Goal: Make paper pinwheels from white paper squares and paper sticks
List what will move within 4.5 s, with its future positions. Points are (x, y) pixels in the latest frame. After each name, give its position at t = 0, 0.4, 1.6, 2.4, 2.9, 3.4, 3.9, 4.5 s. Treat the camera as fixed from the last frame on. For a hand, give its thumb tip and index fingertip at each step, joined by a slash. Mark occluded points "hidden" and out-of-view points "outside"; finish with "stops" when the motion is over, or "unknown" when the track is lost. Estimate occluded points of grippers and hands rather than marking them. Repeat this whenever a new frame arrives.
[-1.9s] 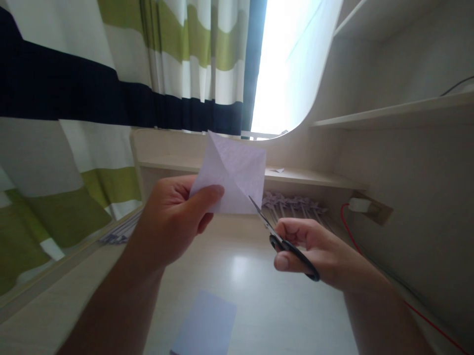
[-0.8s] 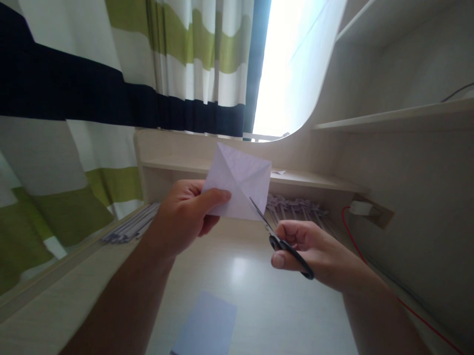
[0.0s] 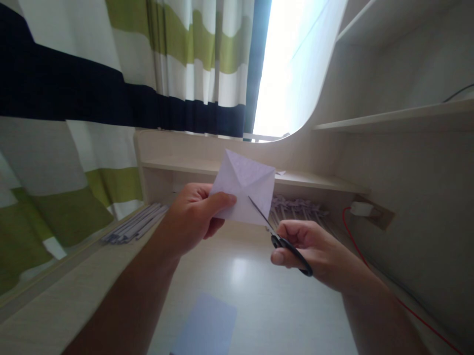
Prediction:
creased white paper square: (244, 188) (244, 188) (242, 186) (257, 228) (268, 205) (239, 182) (220, 169) (236, 178)
black-handled scissors: (276, 236) (276, 235) (275, 233) (296, 215) (303, 207) (272, 218) (257, 238) (259, 235)
left hand: (234, 196)/(224, 218) (235, 196)/(223, 220) (232, 193)/(219, 217) (254, 221)/(245, 229) (259, 214)/(252, 230) (231, 191)/(224, 207) (210, 178)/(204, 198) (225, 189)/(218, 210)
right hand: (267, 263)/(286, 255) (266, 261)/(287, 254) (265, 259)/(288, 255) (273, 231)/(288, 223) (277, 216)/(291, 213) (255, 234)/(265, 228) (249, 261)/(255, 252) (248, 257)/(258, 250)

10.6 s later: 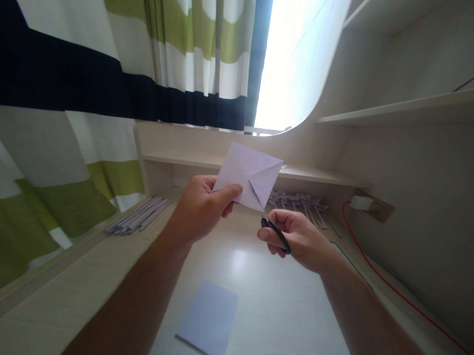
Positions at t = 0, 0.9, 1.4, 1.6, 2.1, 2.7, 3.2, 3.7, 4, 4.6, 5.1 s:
creased white paper square: (247, 177) (247, 175) (250, 199) (245, 204) (264, 233) (286, 221) (265, 188) (245, 172) (237, 163) (246, 166) (246, 166)
black-handled scissors: (266, 219) (267, 217) (275, 256) (278, 251) (298, 238) (329, 212) (298, 180) (279, 201) (272, 213) (269, 218) (270, 218)
left hand: (241, 187)/(233, 207) (241, 184)/(232, 202) (245, 202)/(245, 200) (241, 206)/(239, 206) (262, 225)/(261, 227) (280, 215)/(271, 224) (263, 184)/(255, 197) (241, 169)/(235, 185) (230, 164)/(225, 181) (238, 167)/(231, 186) (239, 167)/(232, 186)
right hand: (253, 237)/(268, 237) (253, 233)/(269, 234) (265, 260)/(278, 265) (268, 252)/(277, 262) (287, 238)/(285, 246) (308, 218)/(312, 217) (279, 187)/(286, 191) (270, 208)/(273, 212) (267, 226)/(267, 229) (263, 231)/(267, 235) (263, 232)/(268, 235)

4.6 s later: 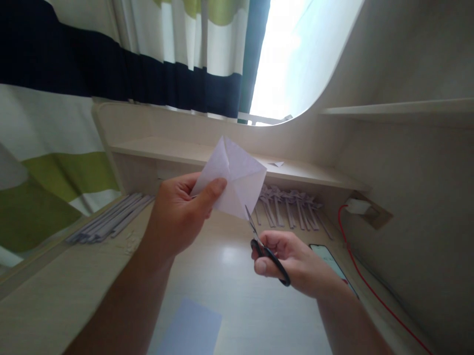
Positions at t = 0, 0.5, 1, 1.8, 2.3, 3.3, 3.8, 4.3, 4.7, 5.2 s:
creased white paper square: (233, 180) (233, 181) (232, 181) (232, 180) (233, 180) (243, 188) (243, 188) (242, 188) (243, 189) (244, 251)
black-handled scissors: (260, 246) (260, 245) (261, 243) (262, 243) (263, 243) (266, 239) (267, 238) (268, 238) (267, 237) (289, 272)
left hand: (221, 182)/(211, 208) (223, 182)/(213, 209) (223, 182)/(213, 210) (222, 182)/(213, 209) (223, 183)/(212, 210) (238, 189)/(222, 216) (238, 189)/(223, 216) (238, 189)/(222, 215) (238, 188)/(223, 215) (240, 253)/(226, 263)
right hand: (251, 269)/(256, 264) (250, 269)/(257, 263) (252, 267)/(258, 262) (252, 267)/(259, 262) (249, 266)/(267, 264) (251, 260)/(265, 260) (252, 256)/(272, 261) (253, 255)/(272, 260) (252, 252)/(270, 258) (267, 280)/(274, 275)

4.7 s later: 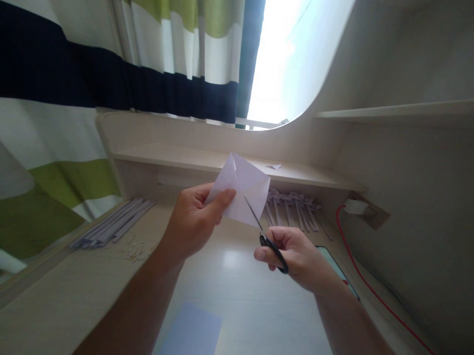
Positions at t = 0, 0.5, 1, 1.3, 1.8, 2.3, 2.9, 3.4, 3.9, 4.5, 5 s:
creased white paper square: (239, 190) (243, 251) (257, 301) (271, 290) (247, 276) (244, 254) (252, 266) (252, 265) (252, 266) (251, 264) (255, 274)
black-handled scissors: (264, 237) (288, 273) (285, 292) (300, 290) (274, 282) (267, 319) (263, 330) stops
left hand: (235, 190)/(221, 216) (238, 254)/(226, 264) (259, 307)/(254, 293) (279, 328)/(265, 306) (245, 290)/(238, 290) (238, 261)/(228, 274) (246, 269)/(233, 289) (247, 268)/(233, 288) (248, 269)/(233, 289) (247, 269)/(233, 288) (251, 277)/(235, 296)
right hand: (249, 251)/(268, 258) (266, 280)/(273, 275) (270, 291)/(269, 283) (282, 282)/(281, 270) (254, 286)/(257, 284) (252, 338)/(254, 335) (248, 352)/outside (249, 352)/outside (250, 348)/outside (250, 343)/outside (249, 345)/outside

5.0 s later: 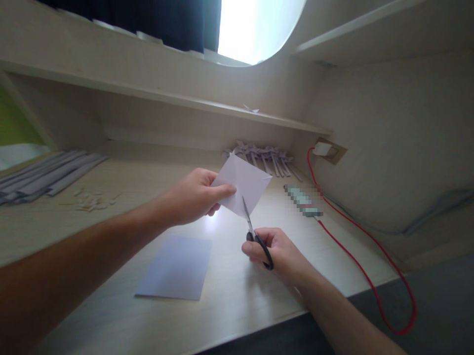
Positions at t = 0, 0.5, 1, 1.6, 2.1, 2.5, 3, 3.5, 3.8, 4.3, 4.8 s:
creased white paper square: (241, 186) (241, 188) (243, 192) (239, 187) (222, 202) (222, 228) (241, 238) (245, 232) (250, 203) (233, 172) (224, 128)
black-handled scissors: (253, 233) (253, 232) (254, 232) (252, 232) (266, 233) (254, 244) (250, 249) stops
left hand: (236, 190)/(221, 207) (236, 193)/(221, 210) (238, 198)/(222, 214) (234, 193)/(220, 209) (218, 218)/(208, 229) (216, 248)/(207, 252) (236, 257)/(221, 273) (243, 221)/(235, 199) (256, 197)/(250, 184) (240, 168)/(233, 176) (237, 120)/(226, 132)
right hand: (239, 246)/(255, 258) (238, 246)/(258, 258) (239, 244)/(257, 257) (239, 246)/(254, 256) (263, 255)/(275, 248) (257, 248)/(259, 239) (267, 242)/(263, 232) (261, 225)/(257, 224) (267, 197)/(263, 195) (240, 153)/(239, 152) (269, 154)/(252, 137)

